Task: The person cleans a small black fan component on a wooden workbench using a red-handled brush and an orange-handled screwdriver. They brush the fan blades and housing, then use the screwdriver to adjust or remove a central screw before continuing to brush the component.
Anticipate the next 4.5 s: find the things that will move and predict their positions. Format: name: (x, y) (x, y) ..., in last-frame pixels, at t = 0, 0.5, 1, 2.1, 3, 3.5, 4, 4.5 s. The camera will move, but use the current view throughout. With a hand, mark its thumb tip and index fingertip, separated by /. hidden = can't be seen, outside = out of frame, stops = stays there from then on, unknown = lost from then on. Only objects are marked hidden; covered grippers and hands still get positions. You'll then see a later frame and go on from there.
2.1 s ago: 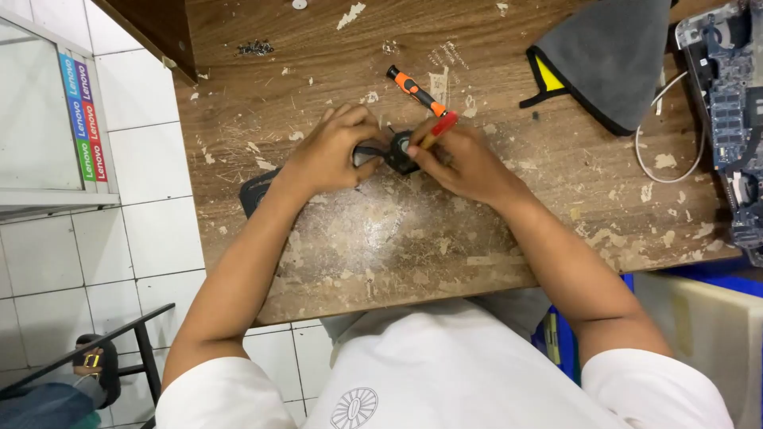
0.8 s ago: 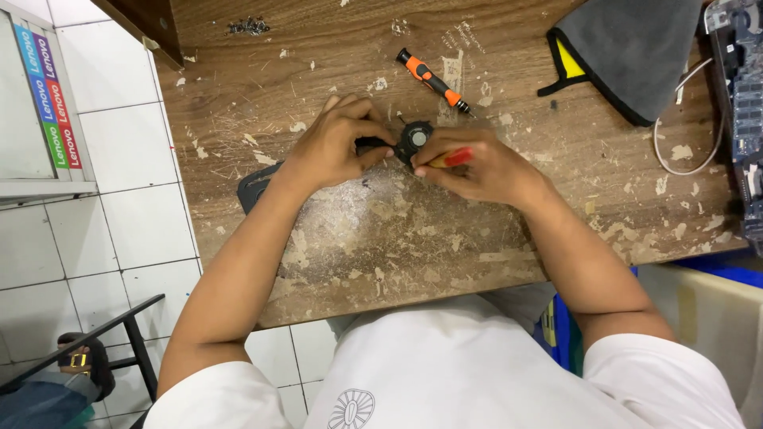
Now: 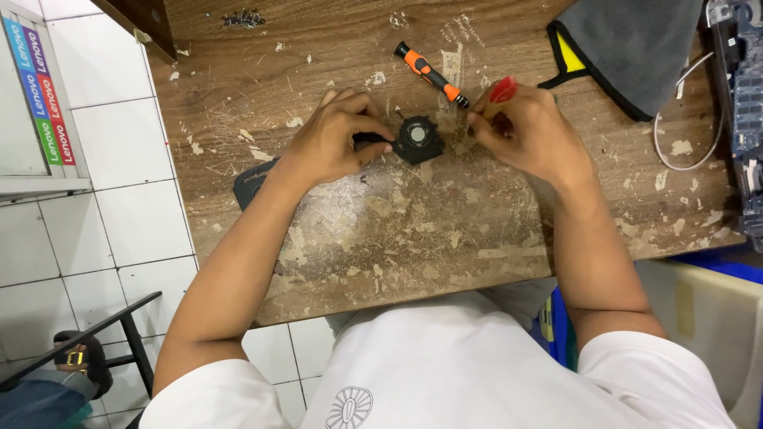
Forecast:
red-tipped wooden brush: (491, 105) (491, 118) (475, 116) (468, 118) (444, 110) (461, 100) (450, 110) (448, 117)
right hand: (471, 123)/(478, 123) (461, 132)/(461, 131) (455, 129)/(448, 127) (433, 129)/(427, 127) (420, 121)/(424, 123) (425, 110)/(431, 114) (427, 108)/(427, 108) (419, 131)/(419, 137)

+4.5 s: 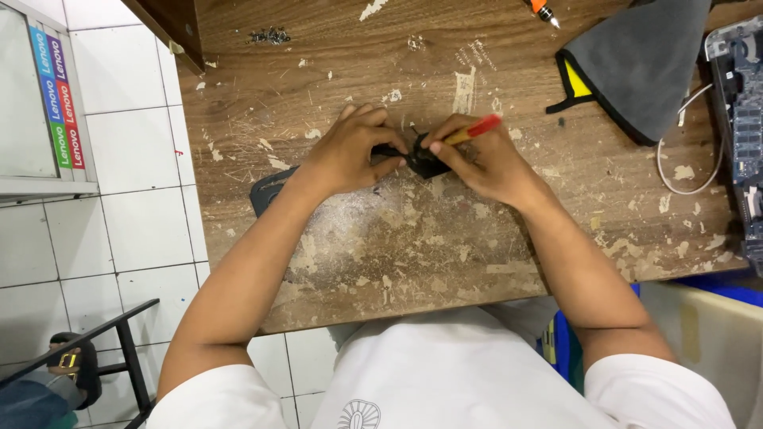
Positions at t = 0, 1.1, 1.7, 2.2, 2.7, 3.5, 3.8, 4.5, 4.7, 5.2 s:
red-tipped wooden brush: (460, 136) (465, 140) (467, 147) (490, 126) (488, 126) (469, 125) (459, 137) (465, 135) (457, 137) (476, 128)
right hand: (432, 148)/(432, 154) (447, 145)/(446, 147) (442, 159)/(440, 161) (467, 125)/(462, 121) (463, 141)/(457, 135) (447, 140)/(443, 135) (431, 153)/(429, 147) (437, 134)/(438, 127) (429, 155)/(426, 150) (445, 137)/(444, 132)

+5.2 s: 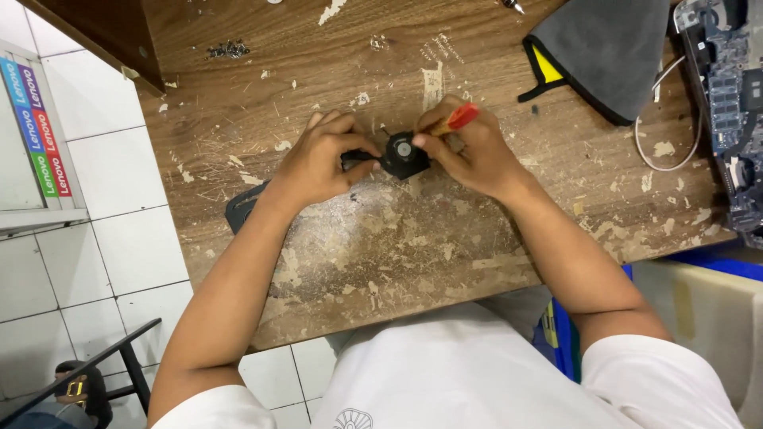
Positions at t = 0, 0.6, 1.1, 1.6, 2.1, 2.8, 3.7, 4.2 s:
red-tipped wooden brush: (445, 126) (449, 135) (449, 131) (436, 147) (450, 131) (450, 137) (444, 143) (440, 153)
right hand: (414, 138)/(413, 133) (424, 131)/(423, 126) (412, 148)/(412, 145) (404, 154)/(402, 148) (414, 147)/(413, 140) (419, 152)/(416, 147) (419, 158)/(419, 153) (417, 161)/(414, 154)

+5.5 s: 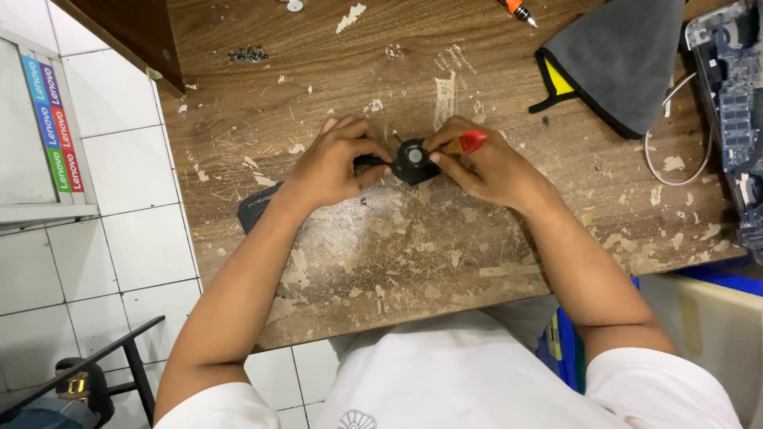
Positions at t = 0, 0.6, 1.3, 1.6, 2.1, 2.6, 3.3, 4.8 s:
red-tipped wooden brush: (457, 145) (446, 155) (448, 152) (449, 152) (462, 142) (455, 162) (452, 157) (428, 135)
right hand: (436, 156)/(427, 150) (426, 157)/(418, 149) (427, 154)/(415, 143) (432, 156)/(419, 146) (443, 145)/(440, 142) (436, 177)/(433, 169) (428, 178)/(432, 170) (411, 147)/(416, 152)

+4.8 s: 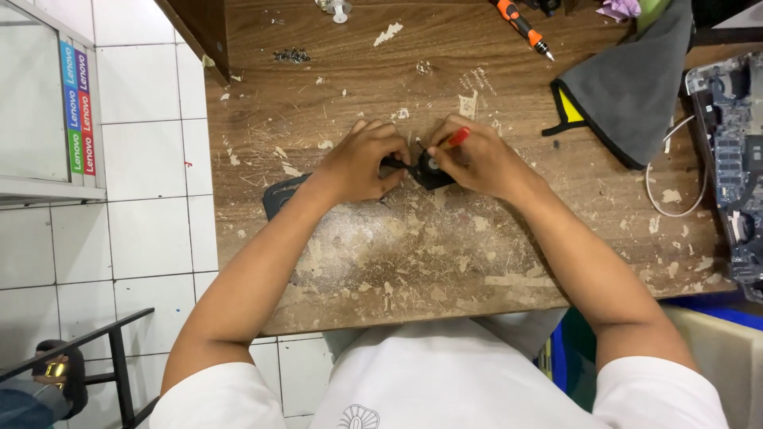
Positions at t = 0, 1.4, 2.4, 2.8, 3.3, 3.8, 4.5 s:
red-tipped wooden brush: (448, 143) (450, 104) (461, 88) (471, 93) (467, 93) (461, 104) (457, 116)
black laptop fan assembly: (430, 170) (429, 135) stops
left hand: (404, 178)/(403, 163) (415, 147)/(406, 135) (410, 141)/(407, 133) stops
right hand: (431, 152)/(435, 158) (431, 113)/(431, 112) (442, 102)/(450, 106) (448, 102)/(448, 101) (448, 106)/(448, 106) (446, 109)/(451, 109) (440, 126)/(441, 125)

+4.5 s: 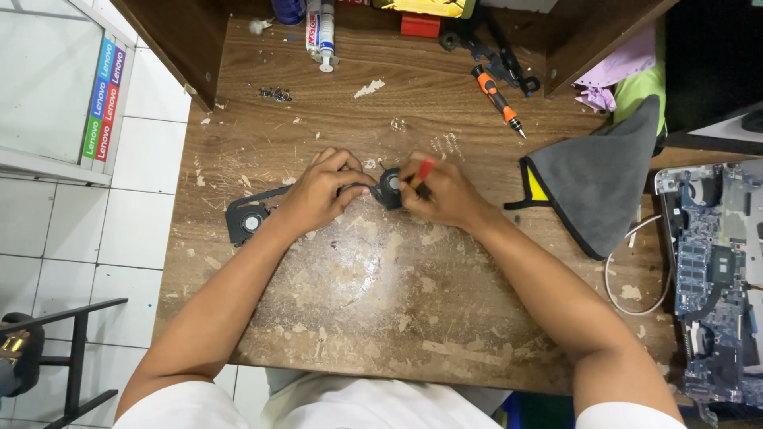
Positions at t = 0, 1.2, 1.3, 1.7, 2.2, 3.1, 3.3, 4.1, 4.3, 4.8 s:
red-tipped wooden brush: (417, 179) (408, 183) (405, 180) (412, 174) (411, 171) (416, 166) (431, 154) (428, 164) (407, 191) (411, 191)
right hand: (399, 185)/(401, 184) (390, 195)/(385, 183) (386, 187)/(382, 173) (394, 185)/(392, 174) (395, 174)/(393, 167) (397, 170)/(408, 177) (413, 162)/(426, 170) (411, 175)/(422, 176) (388, 201)/(400, 205) (397, 203)/(409, 205)

